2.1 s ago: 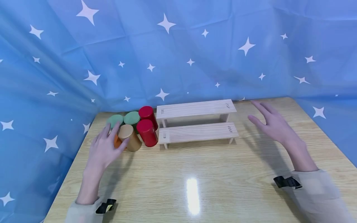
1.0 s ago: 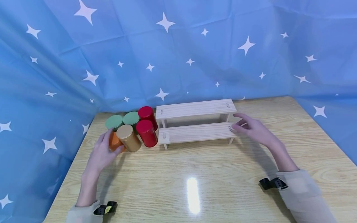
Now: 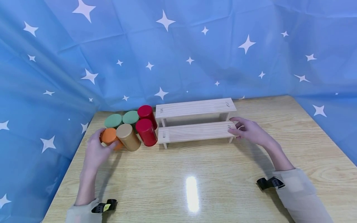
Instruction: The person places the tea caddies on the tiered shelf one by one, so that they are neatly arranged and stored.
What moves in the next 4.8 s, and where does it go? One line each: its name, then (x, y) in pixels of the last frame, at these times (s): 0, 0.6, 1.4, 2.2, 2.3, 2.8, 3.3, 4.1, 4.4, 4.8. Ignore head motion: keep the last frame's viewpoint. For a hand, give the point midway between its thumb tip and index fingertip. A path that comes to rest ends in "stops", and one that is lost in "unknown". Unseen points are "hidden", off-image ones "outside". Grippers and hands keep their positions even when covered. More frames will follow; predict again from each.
orange tea caddy: (111, 138) (100, 130) (121, 120) (159, 119) (163, 120) (176, 121) (191, 120) (211, 122) (217, 122) (220, 122)
left hand: (116, 136) (105, 129) (125, 118) (164, 118) (169, 118) (183, 119) (198, 118) (218, 121) (224, 121) (227, 120)

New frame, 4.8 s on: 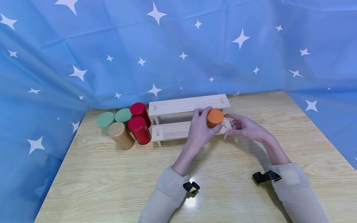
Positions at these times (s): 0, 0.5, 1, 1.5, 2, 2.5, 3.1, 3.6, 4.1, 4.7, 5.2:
gold tea caddy: (121, 136) (121, 136) (121, 136) (121, 136) (121, 136) (121, 136) (121, 136) (121, 136) (121, 136) (119, 136) (109, 127)
left hand: (221, 116) (222, 115) (221, 115) (215, 113) (200, 114) (183, 115) (153, 119) (127, 120) (123, 123) (125, 129) (117, 122)

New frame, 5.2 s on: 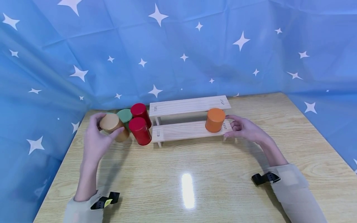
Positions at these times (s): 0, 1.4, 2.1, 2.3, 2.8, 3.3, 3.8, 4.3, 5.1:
gold tea caddy: (114, 126) (146, 120) (176, 122) (181, 122) (190, 121) (193, 118) stops
left hand: (118, 122) (150, 116) (183, 118) (188, 119) (197, 116) (201, 112) (203, 111) (201, 110) (187, 109)

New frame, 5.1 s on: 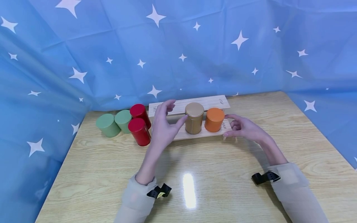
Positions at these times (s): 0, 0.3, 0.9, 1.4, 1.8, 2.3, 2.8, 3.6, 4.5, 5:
red tea caddy: (139, 132) (139, 132) (139, 132) (139, 132) (140, 131) (138, 127) (141, 125) (159, 125) (170, 121) (170, 121)
left hand: (185, 109) (178, 111) (154, 120) (145, 123) (144, 125) (142, 121) (146, 117) (166, 117) (176, 113) (177, 113)

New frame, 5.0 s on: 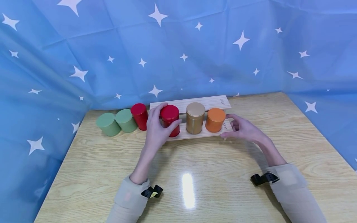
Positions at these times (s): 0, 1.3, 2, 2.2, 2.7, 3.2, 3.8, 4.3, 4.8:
green tea caddy: (109, 124) (109, 124) (109, 124) (109, 124) (109, 124) (107, 123) (107, 125) (97, 118) (95, 111)
left hand: (178, 112) (160, 108) (137, 111) (128, 113) (109, 117) (107, 120) (110, 121) (99, 114) (99, 108)

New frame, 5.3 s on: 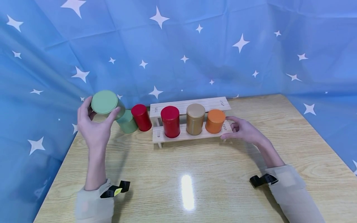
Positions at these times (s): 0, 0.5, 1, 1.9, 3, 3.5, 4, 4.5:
green tea caddy: (108, 105) (128, 101) (144, 94) (182, 82) (213, 86) (216, 93) stops
left hand: (109, 102) (129, 98) (145, 91) (186, 78) (218, 80) (220, 86) stops

